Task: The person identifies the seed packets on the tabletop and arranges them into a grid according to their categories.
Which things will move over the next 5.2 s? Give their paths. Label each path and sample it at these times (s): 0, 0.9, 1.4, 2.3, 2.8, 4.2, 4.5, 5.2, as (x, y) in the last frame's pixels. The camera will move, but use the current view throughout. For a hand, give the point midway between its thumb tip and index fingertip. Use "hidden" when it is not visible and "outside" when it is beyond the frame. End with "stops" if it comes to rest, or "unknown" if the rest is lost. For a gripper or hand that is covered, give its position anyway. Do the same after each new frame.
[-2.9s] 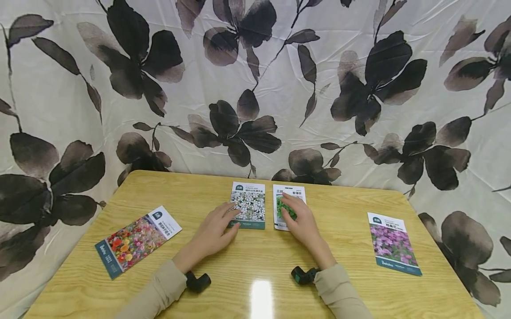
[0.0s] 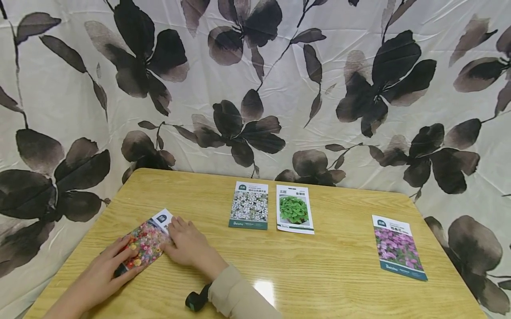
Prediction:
multicolored wildflower seed packet: (144, 245) (156, 257) (160, 263) (176, 275) (183, 279) (219, 290) (225, 291) (233, 289)
left hand: (136, 258) (148, 269) (154, 275) (172, 288) (181, 292) (209, 310) (215, 309) (226, 303)
right hand: (159, 231) (169, 243) (176, 248) (190, 260) (194, 270) (225, 271) (230, 270) (237, 266)

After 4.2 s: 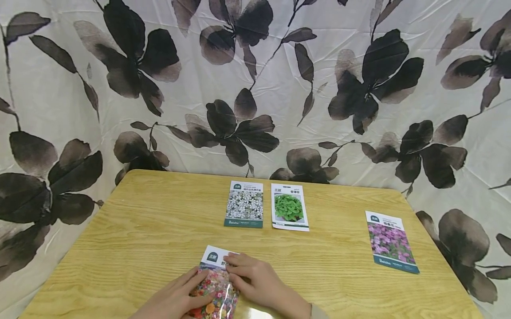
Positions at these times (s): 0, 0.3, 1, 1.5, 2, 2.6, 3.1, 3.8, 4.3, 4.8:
multicolored wildflower seed packet: (215, 289) (221, 289) (229, 287) (236, 280) (237, 276) (238, 272) stops
left hand: (206, 309) (211, 308) (223, 302) (225, 295) (228, 291) (227, 285) (227, 282) stops
right hand: (221, 270) (225, 269) (233, 265) (231, 268) (230, 275) (232, 271) stops

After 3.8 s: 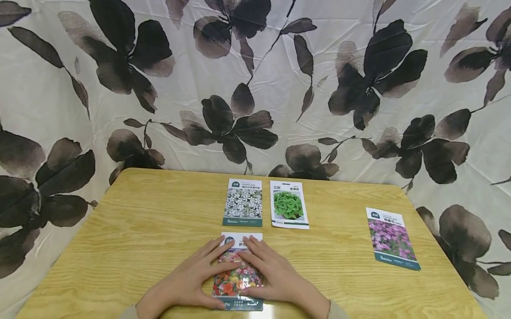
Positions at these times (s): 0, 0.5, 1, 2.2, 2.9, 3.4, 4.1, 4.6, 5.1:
purple flower seed packet: (392, 238) (392, 238) (392, 238) (392, 238) (392, 238) (391, 239) (391, 239) (388, 241) (382, 247)

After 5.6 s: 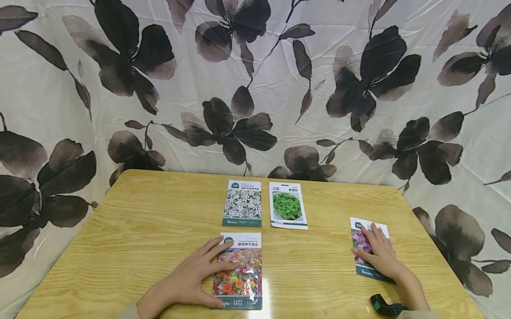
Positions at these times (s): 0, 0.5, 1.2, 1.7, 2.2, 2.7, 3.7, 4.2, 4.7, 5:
purple flower seed packet: (374, 249) (368, 253) (360, 258) (355, 262) (349, 266) (341, 269) (328, 273) (318, 273) (310, 273) (305, 272)
right hand: (347, 237) (342, 240) (335, 245) (330, 248) (323, 251) (315, 253) (300, 258) (291, 259) (283, 259) (279, 259)

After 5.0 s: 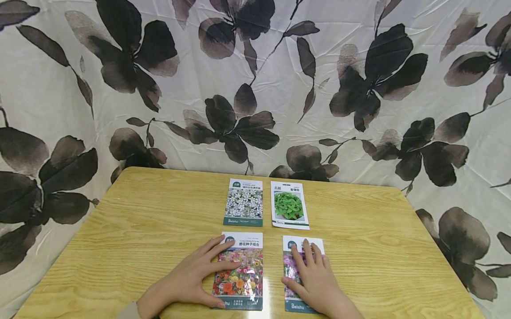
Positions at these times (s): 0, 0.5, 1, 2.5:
purple flower seed packet: (307, 273) (301, 272) (297, 272) (295, 272)

